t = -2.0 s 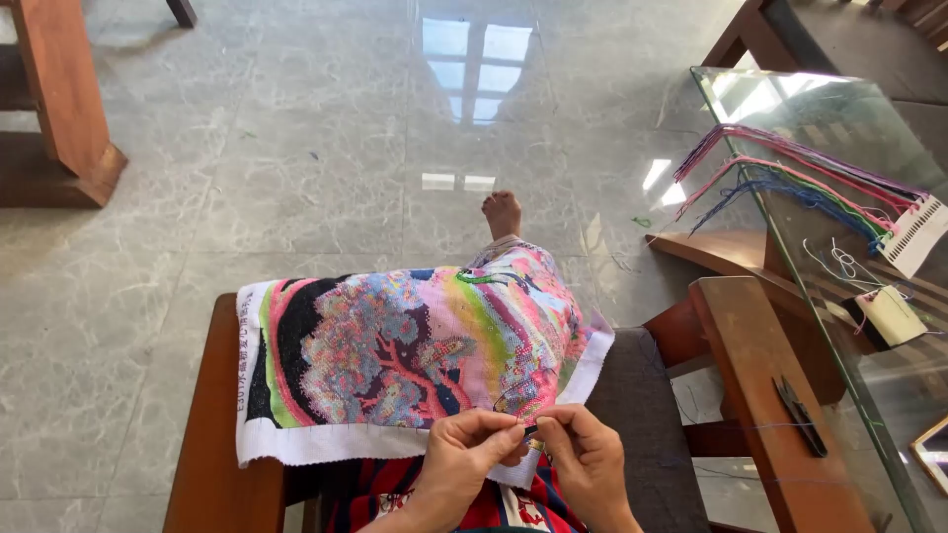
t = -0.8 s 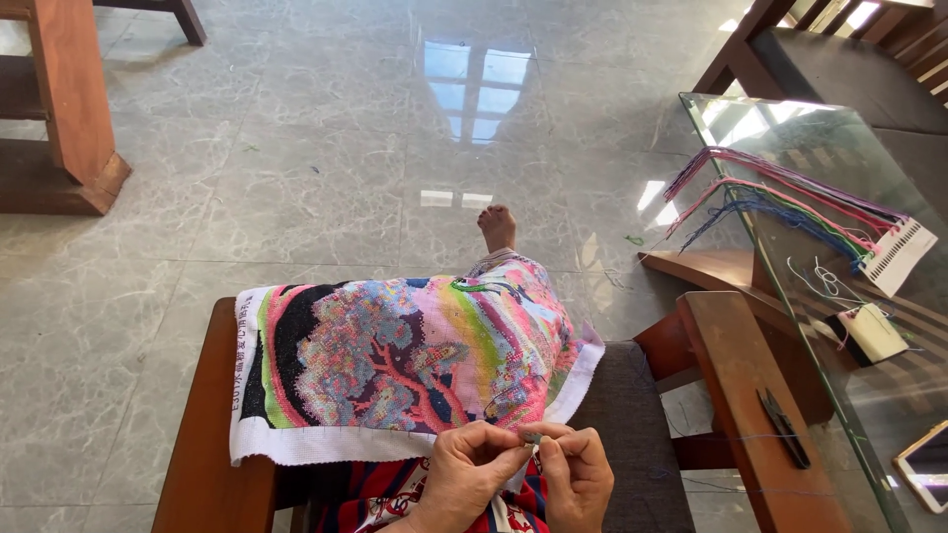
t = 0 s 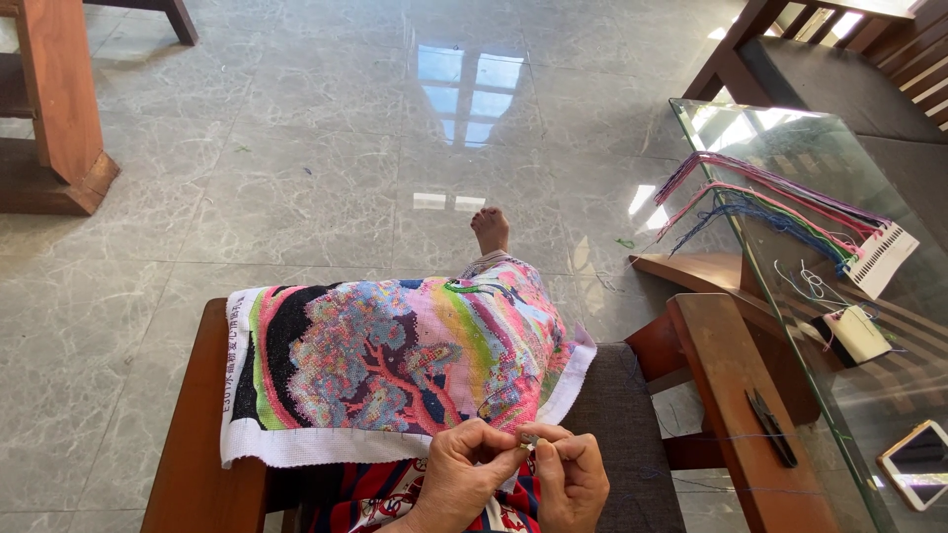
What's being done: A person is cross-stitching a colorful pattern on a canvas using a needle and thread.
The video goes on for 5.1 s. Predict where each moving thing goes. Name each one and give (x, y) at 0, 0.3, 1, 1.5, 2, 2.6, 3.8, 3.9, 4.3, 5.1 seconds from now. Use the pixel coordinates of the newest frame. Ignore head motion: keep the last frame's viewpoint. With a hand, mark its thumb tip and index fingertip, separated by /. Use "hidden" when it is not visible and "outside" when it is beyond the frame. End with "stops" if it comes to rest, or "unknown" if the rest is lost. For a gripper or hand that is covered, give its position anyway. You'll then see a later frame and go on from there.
small silver needle threader: (533, 443) (528, 442) (558, 422) (510, 431) (454, 438) (454, 444) (477, 431) stops
sewing needle with blue thread: hidden hidden hidden (446, 378) (436, 430) (436, 429) (473, 431) stops
left hand: (528, 448)/(519, 449) (526, 448)/(518, 452) (507, 393)/(495, 400) (451, 394)/(452, 377) (431, 432)/(433, 428) (426, 430)/(432, 427) (479, 437)/(476, 438) (480, 437)/(473, 446) stops
right hand: (548, 444)/(547, 460) (537, 444)/(538, 459) (577, 426)/(581, 443) (521, 425)/(526, 436) (470, 434)/(476, 446) (467, 443)/(474, 452) (498, 432)/(492, 437) (499, 432)/(493, 439) (494, 434)/(491, 446) (498, 441)/(497, 457)

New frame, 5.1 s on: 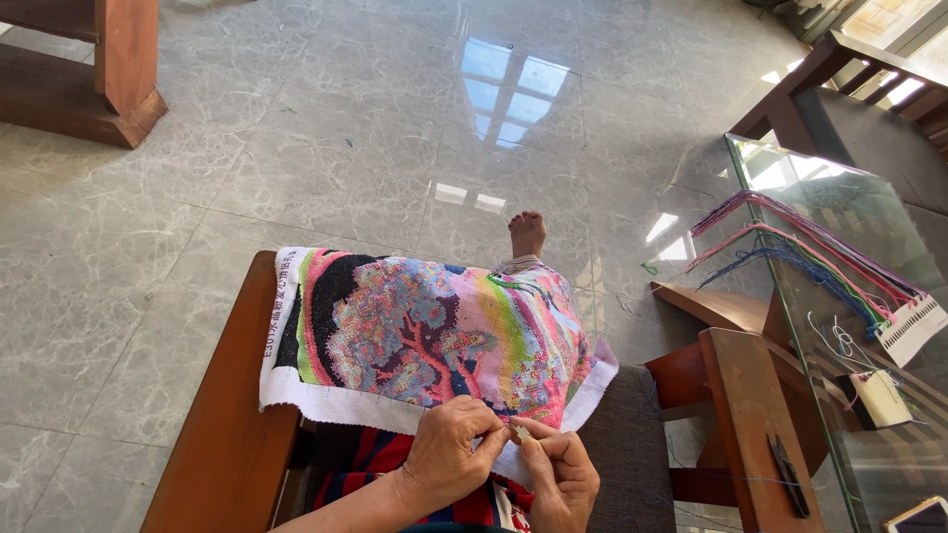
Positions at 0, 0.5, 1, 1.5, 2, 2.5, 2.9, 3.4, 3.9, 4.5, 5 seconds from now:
colorful cross-stitch canvas: (437, 342) (437, 342) (437, 342) (437, 342) (437, 342) (437, 342) (448, 338) (447, 361) (442, 362) stops
small silver needle threader: (520, 432) (556, 461) (672, 423) (749, 399) stops
sewing needle with blue thread: (510, 426) (499, 425) (493, 425) (493, 423) (498, 430) (502, 438) (518, 438) (524, 484) (524, 441) (526, 453) (512, 466)
left hand: (511, 429)/(498, 442) (503, 425)/(490, 433) (492, 426)/(484, 432) (491, 425)/(483, 430) (496, 430)/(484, 433) (506, 450)/(481, 449) (494, 390)/(504, 384) (503, 481)/(494, 439) (499, 483)/(494, 439) (497, 476)/(485, 433) (499, 473)/(498, 445)
right hand: (528, 441)/(525, 456) (573, 467)/(572, 477) (788, 391)/(790, 386) (758, 412)/(757, 415) (610, 423)/(600, 413) (509, 440)/(512, 428) (525, 438)/(521, 432) (532, 493)/(531, 491) (530, 449)/(530, 441) (537, 459)/(533, 448) (525, 481)/(520, 462)

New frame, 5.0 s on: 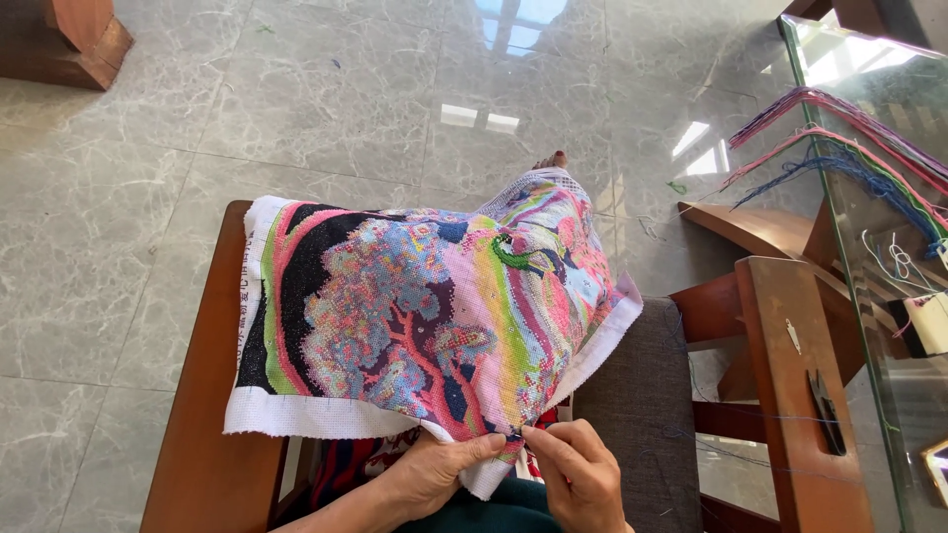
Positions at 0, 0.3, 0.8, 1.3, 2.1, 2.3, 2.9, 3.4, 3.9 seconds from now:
sewing needle with blue thread: (518, 429) (513, 430) (513, 431) (511, 429) (516, 429) (525, 436) (517, 434) (526, 445) (536, 456)
left hand: (506, 433)/(506, 400) (502, 431)/(499, 394) (503, 434)/(495, 388) (503, 430)/(513, 420) (511, 431)/(521, 415) (513, 434)/(512, 394) (526, 450)/(522, 397) (516, 452)/(513, 433) (522, 458)/(524, 430)
right hand: (533, 444)/(527, 426) (535, 447)/(522, 427) (531, 450)/(518, 429) (530, 446)/(519, 427) (531, 442)/(524, 427) (537, 438)/(541, 440) (528, 446)/(526, 428) (519, 487)/(518, 486) (586, 457)/(578, 463)

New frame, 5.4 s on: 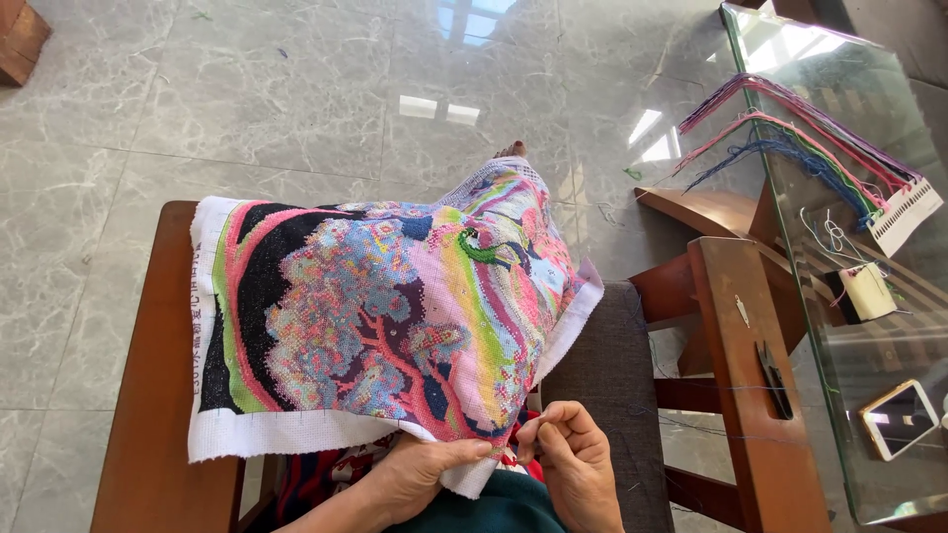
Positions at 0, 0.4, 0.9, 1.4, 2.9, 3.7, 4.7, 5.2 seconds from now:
sewing needle with blue thread: (533, 422) (498, 424) stops
left hand: (494, 445)/(494, 411) (487, 444)/(492, 400) (486, 425)/(483, 380) (487, 424)/(484, 388) (492, 445)/(498, 414) (494, 448)/(496, 404) (496, 450)/(496, 401) (485, 424)/(501, 416)
right hand: (545, 427)/(546, 421) (511, 427)/(506, 420) (505, 432)/(506, 430) (518, 429)/(519, 423) (510, 449)/(507, 432) (519, 448)/(508, 433) (517, 445)/(505, 434) (510, 439)/(503, 429)

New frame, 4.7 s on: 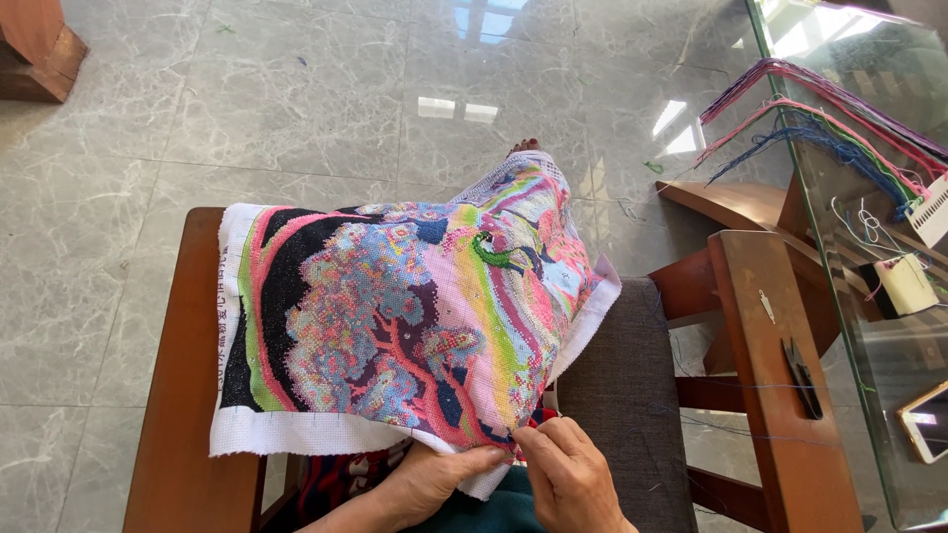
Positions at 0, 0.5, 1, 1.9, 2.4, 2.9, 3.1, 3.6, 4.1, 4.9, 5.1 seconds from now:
colorful cross-stitch canvas: (416, 326) (419, 320) (420, 320) (415, 319) (415, 322) (417, 321) (417, 321) (414, 321) (399, 313) (413, 304) (404, 321)
left hand: (507, 450)/(507, 401) (497, 424)/(514, 416) (500, 424)/(514, 418) (503, 424)/(508, 394) (504, 432)/(508, 397) (502, 429)/(510, 404) (503, 431)/(511, 410) (507, 440)/(505, 390) (484, 425)/(491, 394) (475, 378)/(448, 318) (479, 410)/(458, 377)
right hand: (527, 445)/(515, 434) (520, 439)/(513, 429) (516, 439)/(512, 428) (519, 435)/(517, 427) (525, 439)/(517, 426) (519, 437)/(513, 429) (522, 437)/(513, 430) (532, 431)/(519, 425) (511, 429)/(523, 410) (665, 344)/(669, 325) (612, 407)/(597, 373)

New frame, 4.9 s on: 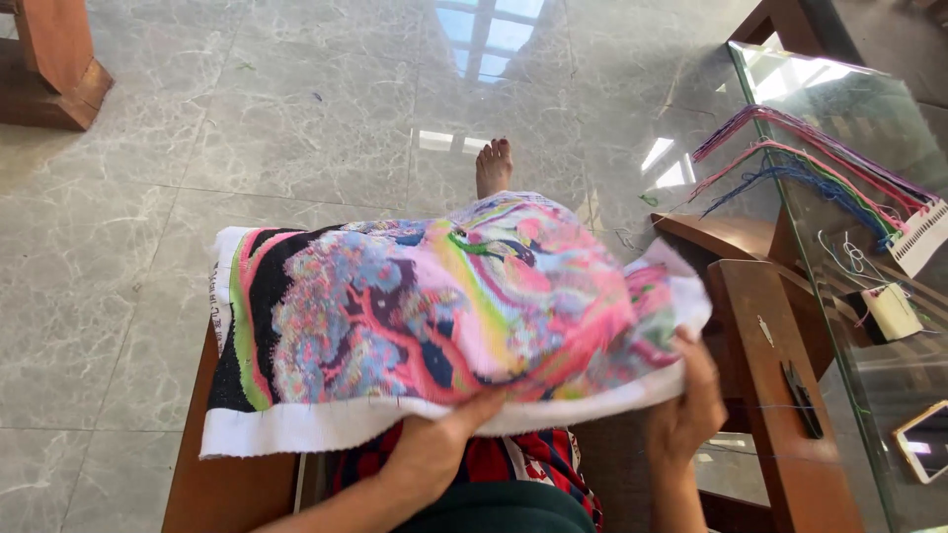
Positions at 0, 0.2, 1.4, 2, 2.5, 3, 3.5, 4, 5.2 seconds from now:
colorful cross-stitch canvas: (441, 323) (424, 342) (438, 346) stops
sewing needle with blue thread: hidden hidden (535, 412) (542, 433) (527, 433) stops
left hand: (502, 390)/(474, 336) (499, 424)/(476, 395) (525, 455)/(526, 427) (520, 452)/(515, 405) (520, 451)/(524, 422) (524, 450)/(521, 412) (521, 453)/(513, 414) (513, 428)/(503, 403) (525, 450)/(523, 411)
right hand: (671, 362)/(674, 345) (619, 426)/(605, 393) (541, 404)/(541, 414) (558, 417)/(550, 422) (539, 444)/(533, 431) stops

